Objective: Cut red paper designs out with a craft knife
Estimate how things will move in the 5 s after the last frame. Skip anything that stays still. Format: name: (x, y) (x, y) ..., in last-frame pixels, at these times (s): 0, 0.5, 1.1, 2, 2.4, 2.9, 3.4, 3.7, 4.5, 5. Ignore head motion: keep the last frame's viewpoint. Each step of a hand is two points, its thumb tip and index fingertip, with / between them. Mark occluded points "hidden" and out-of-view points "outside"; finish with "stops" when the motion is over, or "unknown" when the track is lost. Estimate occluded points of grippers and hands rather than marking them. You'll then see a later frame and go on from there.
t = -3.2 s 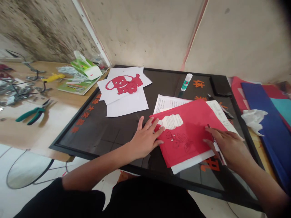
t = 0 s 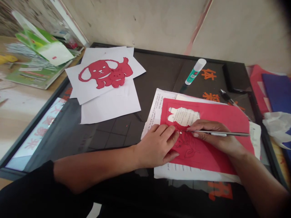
silver craft knife: (216, 133) (215, 134) (216, 133) (216, 134) (217, 134) (228, 138) (214, 156) (213, 156) (207, 162) (209, 163)
right hand: (192, 133)/(188, 131) (191, 134)/(187, 131) (192, 133)/(188, 128) (191, 133)/(187, 130) (192, 132)/(188, 131) (198, 127)/(192, 126) (191, 136)/(185, 133) (190, 136)/(185, 133) (189, 141)/(187, 141) (190, 140)/(188, 140)

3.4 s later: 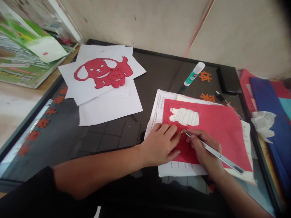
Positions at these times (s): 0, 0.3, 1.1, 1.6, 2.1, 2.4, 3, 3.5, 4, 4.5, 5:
silver craft knife: (214, 152) (213, 152) (208, 158) (210, 158) (219, 143) (219, 138) (216, 140) (216, 141) (218, 142) (231, 138) (240, 134)
red paper sheet with flower drawing and cut-out hole: (205, 133) (204, 133) (204, 133) (204, 133) (203, 133) (204, 133) (203, 133) (203, 133) (204, 134) (209, 138) (211, 138)
left hand: (180, 151)/(180, 134) (180, 151)/(180, 133) (179, 150)/(179, 130) (179, 150)/(179, 130) (180, 150)/(179, 131) (181, 150)/(180, 132) (181, 150)/(180, 131) (181, 150)/(181, 131) (180, 150)/(180, 131) (181, 152)/(184, 138) (177, 140)/(182, 133)
right hand: (192, 134)/(186, 132) (191, 134)/(185, 132) (190, 139)/(188, 139) (191, 139)/(190, 139) (195, 134)/(191, 130) (195, 131)/(191, 130) (192, 133)/(189, 131) (192, 134)/(189, 132) (193, 135)/(190, 134) (212, 122)/(209, 118) (222, 128)/(223, 119)

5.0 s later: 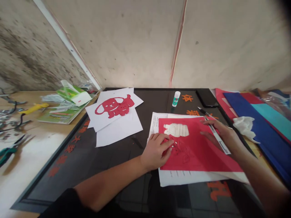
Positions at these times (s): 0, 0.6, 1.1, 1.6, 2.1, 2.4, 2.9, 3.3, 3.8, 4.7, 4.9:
silver craft knife: (217, 136) (228, 181) (220, 154) (240, 135) (196, 133) (200, 135) (202, 137) (200, 136) (200, 137) (200, 142) (200, 141)
red paper sheet with flower drawing and cut-out hole: (196, 143) (199, 159) (203, 169) (205, 171) (201, 166) (198, 160) (195, 152) (194, 149) stops
left hand: (171, 148)/(174, 143) (194, 216)/(195, 174) (191, 207)/(191, 189) (194, 212)/(185, 171) (191, 176)/(184, 153) (188, 181)/(182, 149) (191, 166)/(182, 147) (192, 165)/(183, 146) (193, 165)/(183, 147) (191, 162)/(183, 147) (191, 162)/(183, 146)
right hand: (204, 134)/(203, 126) (213, 164)/(220, 165) (209, 150)/(209, 142) (239, 136)/(248, 134) (184, 129)/(180, 132) (182, 131)/(183, 132) (182, 133)/(181, 134) (182, 134)/(180, 136) (182, 134)/(180, 137) stops

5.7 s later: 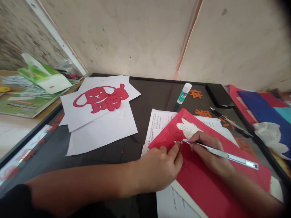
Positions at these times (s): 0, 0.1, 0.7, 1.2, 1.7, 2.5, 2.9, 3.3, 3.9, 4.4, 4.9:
silver craft knife: (221, 153) (221, 153) (219, 155) (220, 156) (221, 156) (247, 155) (216, 170) (212, 170) (215, 171) (211, 172) (211, 174)
red paper sheet with flower drawing and cut-out hole: (207, 162) (208, 162) (206, 162) (206, 162) (206, 162) (204, 166) (199, 164) stops
left hand: (175, 166)/(179, 152) (175, 166)/(179, 152) (170, 165)/(178, 153) (171, 165)/(179, 153) (171, 165)/(179, 152) (171, 169)/(179, 153) (172, 173)/(178, 157) (174, 173)/(179, 157) stops
right hand: (191, 142)/(191, 145) (191, 142)/(191, 146) (190, 143)/(189, 147) (191, 144)/(190, 148) (192, 144)/(190, 147) (201, 140)/(199, 139) (188, 149)/(186, 151) (186, 149)/(183, 153) (188, 150)/(186, 153) (186, 149)/(184, 153) (186, 152)/(183, 157)

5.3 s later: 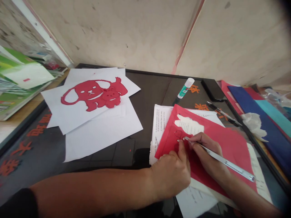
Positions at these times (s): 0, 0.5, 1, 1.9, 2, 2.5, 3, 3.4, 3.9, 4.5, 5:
silver craft knife: (219, 158) (218, 158) (218, 157) (222, 153) (221, 152) (221, 153) (222, 146) (257, 188) (248, 215) outside (230, 136)
red paper sheet with flower drawing and cut-out hole: (204, 153) (204, 153) (204, 154) (205, 153) (205, 154) (206, 154) (208, 153) (218, 160) (222, 174) (225, 180) (212, 165)
left hand: (183, 166)/(185, 150) (182, 165)/(185, 149) (181, 165)/(185, 149) (179, 166)/(185, 149) (179, 165)/(184, 149) (180, 166)/(185, 149) (181, 166)/(185, 149) (173, 167)/(177, 153) outside/(209, 187) (202, 189)/(192, 165) (193, 177)/(187, 154)
right hand: (193, 142)/(191, 145) (193, 142)/(189, 145) (192, 141)/(189, 144) (195, 141)/(195, 143) (194, 141)/(193, 143) (193, 141)/(192, 144) (199, 132)/(195, 130) (244, 168)/(228, 157) (247, 194)/(233, 186) (241, 141)/(225, 135) (204, 127)/(201, 126)

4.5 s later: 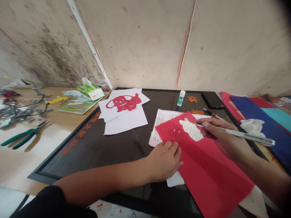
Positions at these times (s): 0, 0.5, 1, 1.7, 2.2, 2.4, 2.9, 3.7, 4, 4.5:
silver craft knife: (236, 133) (207, 127) (203, 125) (199, 125) (196, 121) (195, 120) (198, 118) (201, 120) (193, 121) (196, 119)
red paper sheet with flower drawing and cut-out hole: (202, 159) (196, 151) (195, 150) stops
left hand: (183, 163)/(180, 149) (180, 159)/(179, 144) (179, 158)/(178, 144) (180, 158)/(177, 147) (177, 158)/(177, 150) (177, 158)/(177, 149) (178, 158)/(178, 150) (176, 159)/(179, 152) (173, 158)/(177, 152) (172, 157)/(178, 152)
right hand: (202, 123)/(197, 122) (189, 121)/(188, 122) (188, 122)/(188, 120) (183, 130)/(182, 131) (182, 128)/(182, 131) (183, 126)/(183, 130) (185, 124)/(185, 127) (186, 124)/(187, 126) (180, 128)/(181, 131) (182, 125)/(183, 126)

